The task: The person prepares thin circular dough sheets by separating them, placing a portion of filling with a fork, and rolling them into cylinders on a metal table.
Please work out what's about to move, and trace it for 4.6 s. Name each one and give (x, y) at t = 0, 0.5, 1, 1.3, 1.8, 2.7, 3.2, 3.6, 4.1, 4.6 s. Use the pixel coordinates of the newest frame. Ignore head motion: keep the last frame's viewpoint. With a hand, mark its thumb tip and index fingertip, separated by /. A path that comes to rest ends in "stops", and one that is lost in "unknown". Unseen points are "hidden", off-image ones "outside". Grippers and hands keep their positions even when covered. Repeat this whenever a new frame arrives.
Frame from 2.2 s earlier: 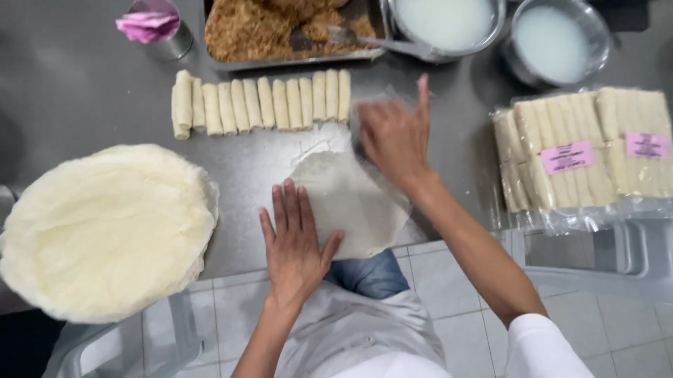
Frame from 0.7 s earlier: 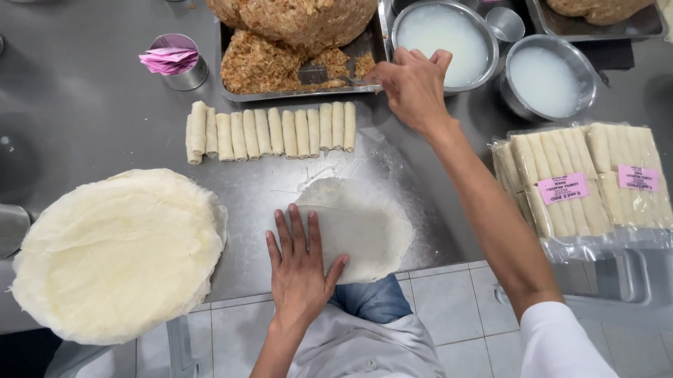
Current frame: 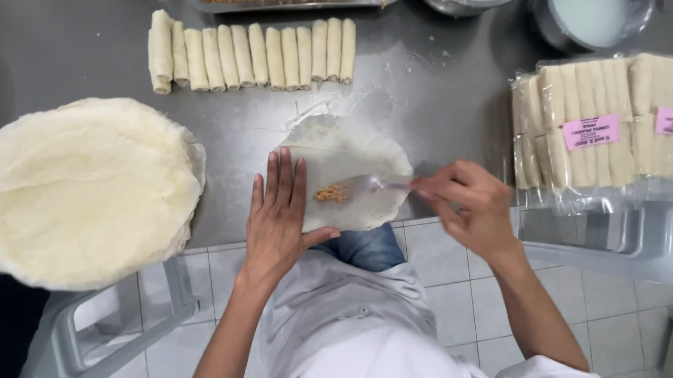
metal fork: (381, 186) hidden hidden hidden hidden outside stops
thin round dough sheet: (345, 173) (342, 175) (340, 151) (334, 155) (348, 154) (330, 142) (330, 133) (333, 124) (320, 110) (322, 151)
left hand: (343, 234)/(300, 161) (328, 236)/(325, 231) (335, 185)/(335, 170) (327, 181)/(328, 174) (330, 186)/(343, 174) (326, 168)/(331, 161) (318, 140)/(322, 126) (315, 133)/(326, 115) (322, 122)/(322, 99) (347, 207)/(317, 148)
right hand: (420, 187)/(413, 187) (394, 3)/outside (340, 176)/(337, 173) (352, 175)/(347, 171) (369, 186)/(364, 154) (342, 170)/(340, 160) (346, 128)/(341, 127) (353, 117)/(340, 112) (336, 114)/(326, 103) (333, 158)/(319, 126)

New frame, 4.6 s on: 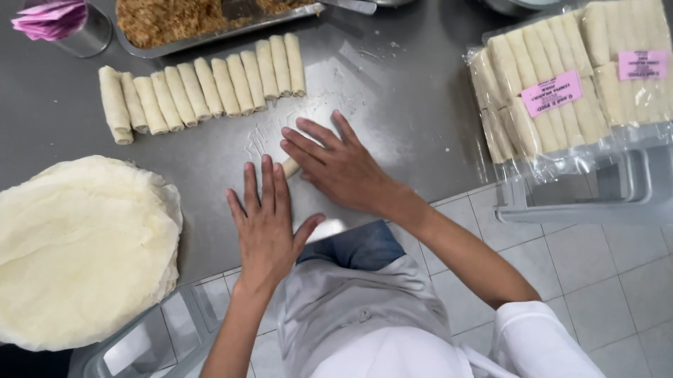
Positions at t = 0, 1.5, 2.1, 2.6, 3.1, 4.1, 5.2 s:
thin round dough sheet: (290, 166) (132, 96) stops
thin round dough sheet: hidden hidden (313, 175) (329, 168) (322, 179) (328, 198) (318, 191)
thin round dough sheet: hidden (74, 247) (318, 183) (314, 189) (107, 229) stops
left hand: (324, 215)/(280, 165) (153, 249)/(138, 250) (345, 223)/(345, 216) (269, 199)/(279, 189) unknown
right hand: (301, 171)/(279, 143) (347, 182)/(337, 174) (368, 163)/(361, 150) (379, 162)/(366, 136) (356, 132)/(363, 111) (373, 173)/(370, 152) (323, 167)/(301, 145)

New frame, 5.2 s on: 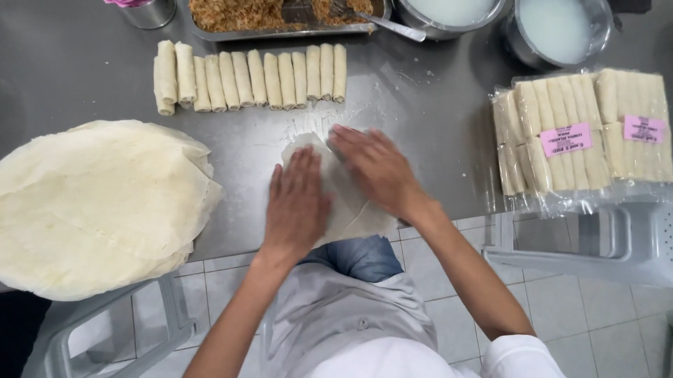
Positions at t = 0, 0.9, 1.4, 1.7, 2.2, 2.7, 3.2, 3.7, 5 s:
metal fork: (381, 22) (381, 22) (381, 22) (381, 22) (381, 22) (381, 22) (381, 22) (381, 22) outside
left hand: (325, 195)/(318, 160) (343, 203)/(306, 156) (345, 202)/(304, 155) (345, 202)/(305, 156) (345, 202)/(306, 157) (345, 204)/(315, 155) (348, 211)/(321, 159) (355, 261)/(361, 209) (359, 269)/(356, 204)
right hand: (353, 168)/(335, 145) (332, 166)/(321, 131) (319, 141)/(324, 140) (324, 135)/(330, 137) (309, 179)/(294, 150) (398, 70)/(393, 56) (437, 27)/(447, 7) (341, 172)/(316, 145) outside

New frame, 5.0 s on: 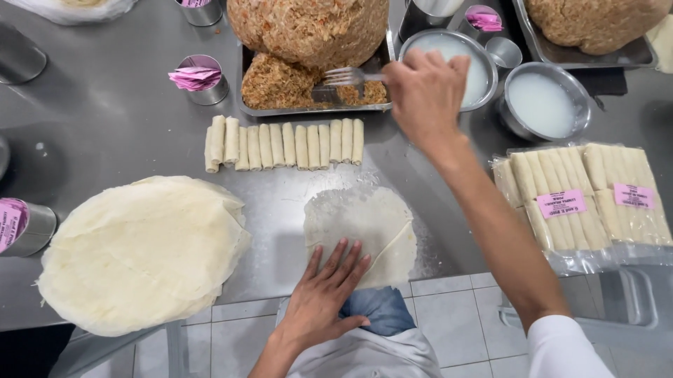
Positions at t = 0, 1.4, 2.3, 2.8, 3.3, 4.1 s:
metal fork: (363, 77) hidden (339, 87) (252, 75) (333, 86) hidden
left hand: (372, 320)/(370, 256) (243, 104)/(242, 99) stops
right hand: (387, 71)/(387, 74) (249, 65)/(251, 61) (367, 86)/(346, 84) (281, 67)/(290, 84) (368, 83)/(342, 85) (307, 66)/(308, 86)

